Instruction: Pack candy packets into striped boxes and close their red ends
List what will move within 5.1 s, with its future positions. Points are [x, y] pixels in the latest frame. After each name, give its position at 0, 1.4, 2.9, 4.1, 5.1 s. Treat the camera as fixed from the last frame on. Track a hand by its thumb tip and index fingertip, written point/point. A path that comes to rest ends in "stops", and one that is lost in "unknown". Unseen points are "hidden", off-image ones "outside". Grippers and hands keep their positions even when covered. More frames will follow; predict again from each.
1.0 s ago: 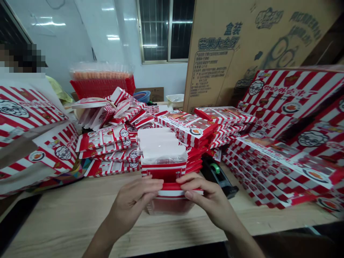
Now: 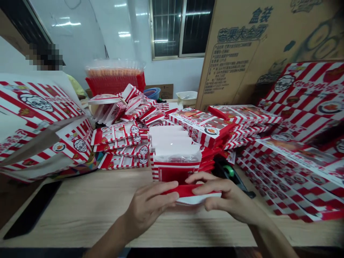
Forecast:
red-and-white striped candy box: [185, 196] [215, 206] [102, 208] [92, 204] [92, 204]
red-and-white striped candy box: [176, 172] [176, 172] [176, 172] [190, 213] [191, 216]
left hand: [171, 203]/[179, 197] [198, 210]/[205, 205] [91, 238]/[94, 215] [175, 192]/[185, 186] [177, 221]/[185, 220]
right hand: [204, 205]/[193, 194] [253, 199]/[249, 205] [208, 174]/[208, 164] [222, 207]/[215, 210] [211, 231]/[201, 218]

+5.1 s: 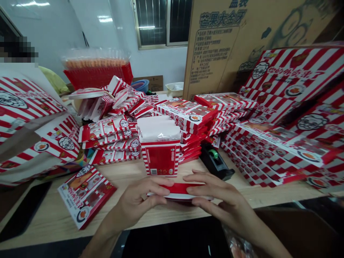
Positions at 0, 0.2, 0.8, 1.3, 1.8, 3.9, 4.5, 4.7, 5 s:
red-and-white striped candy box: [177, 193] [176, 193] [184, 190] [190, 189] [190, 193] [83, 197] stops
red-and-white striped candy box: [161, 158] [161, 158] [161, 158] [161, 158] [161, 158] [160, 159] [171, 184] [174, 185] [169, 191]
left hand: [163, 198]/[170, 196] [164, 201]/[169, 199] [167, 199]/[174, 196] [177, 197]/[183, 195] [178, 196]/[182, 194] [88, 208]/[82, 192] [148, 184]/[148, 173] [143, 176]/[151, 169] [158, 178]/[167, 180]
right hand: [193, 201]/[184, 192] [188, 206]/[178, 196] [230, 168]/[226, 170] [226, 175]/[227, 185] [243, 203]/[235, 206] [178, 147]/[181, 135] [193, 175]/[186, 170] [197, 177]/[197, 166] [193, 177]/[188, 182]

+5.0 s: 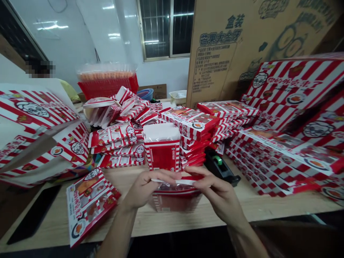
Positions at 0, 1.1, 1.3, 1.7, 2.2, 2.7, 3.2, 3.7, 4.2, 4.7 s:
red-and-white striped candy box: [175, 195] [177, 190] [179, 182] [190, 185] [207, 186] [216, 193] [205, 191] [93, 199] [103, 203] [103, 203]
red-and-white striped candy box: [163, 156] [163, 156] [163, 156] [163, 156] [163, 156] [163, 156] [163, 156] [163, 156] [167, 168] [185, 197]
left hand: [164, 183]/[173, 185] [162, 207]/[171, 201] [165, 186]/[169, 187] [169, 186]/[172, 186] [180, 186]/[186, 184] [192, 198]/[196, 196] [190, 203]/[207, 190] [99, 214]/[97, 200] [159, 171]/[139, 159] [157, 183]/[160, 176]
right hand: [198, 182]/[193, 186] [194, 213]/[188, 202] [192, 190]/[188, 186] [218, 174]/[210, 170] [241, 179]/[236, 183] [238, 198]/[233, 208] [198, 196]/[201, 218] [181, 153]/[182, 143] [186, 168]/[189, 151] [213, 184]/[211, 179]

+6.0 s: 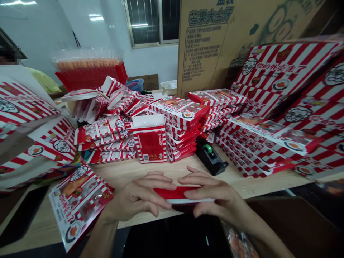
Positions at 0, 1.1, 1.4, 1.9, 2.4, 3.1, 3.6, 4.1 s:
red-and-white striped candy box: [177, 198] [186, 183] [199, 184] [190, 182] [140, 188] [57, 199] stops
red-and-white striped candy box: [150, 142] [150, 142] [150, 142] [150, 142] [150, 142] [164, 172] [167, 181] [168, 182]
left hand: [163, 211]/[174, 206] [174, 196]/[183, 190] [189, 200]/[196, 190] [171, 193]/[188, 179] unknown
right hand: [194, 212]/[185, 195] [228, 170]/[229, 177] [225, 192]/[220, 202] [192, 186]/[192, 205] [167, 144]/[168, 131] [186, 163]/[181, 157] [189, 162]/[187, 164] [180, 167]/[180, 164]

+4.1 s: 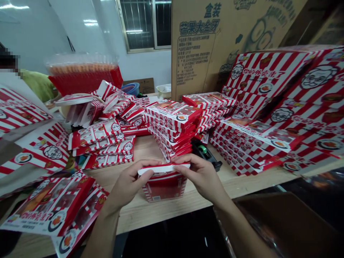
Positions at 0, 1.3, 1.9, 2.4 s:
red-and-white striped candy box: [164, 183] [165, 188] [177, 184] [180, 187]
left hand: [152, 171]/[158, 162] [155, 184]/[164, 177] [164, 177]/[168, 175] [171, 181]/[174, 180]
right hand: [175, 168]/[175, 165] [181, 188]/[172, 180] [219, 164]/[219, 167] [219, 171]/[221, 181]

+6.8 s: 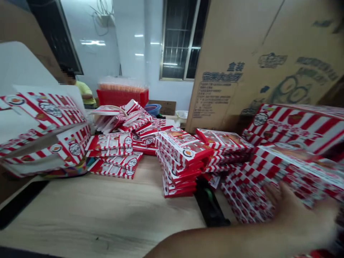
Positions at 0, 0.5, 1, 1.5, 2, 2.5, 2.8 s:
stack of unsealed striped boxes: [110, 144] [110, 144] [110, 144] [112, 146] [125, 173] [130, 195] [132, 204]
stack of unsealed striped boxes: [116, 166] [116, 166] [114, 165] [121, 171] [120, 200] [128, 231] [130, 244]
left hand: outside/[281, 183] [163, 205]/[170, 199] [132, 176]/[127, 165] [105, 153]/[115, 145] [122, 187]/[132, 177] [126, 191]/[128, 174] [125, 204]/[136, 190]

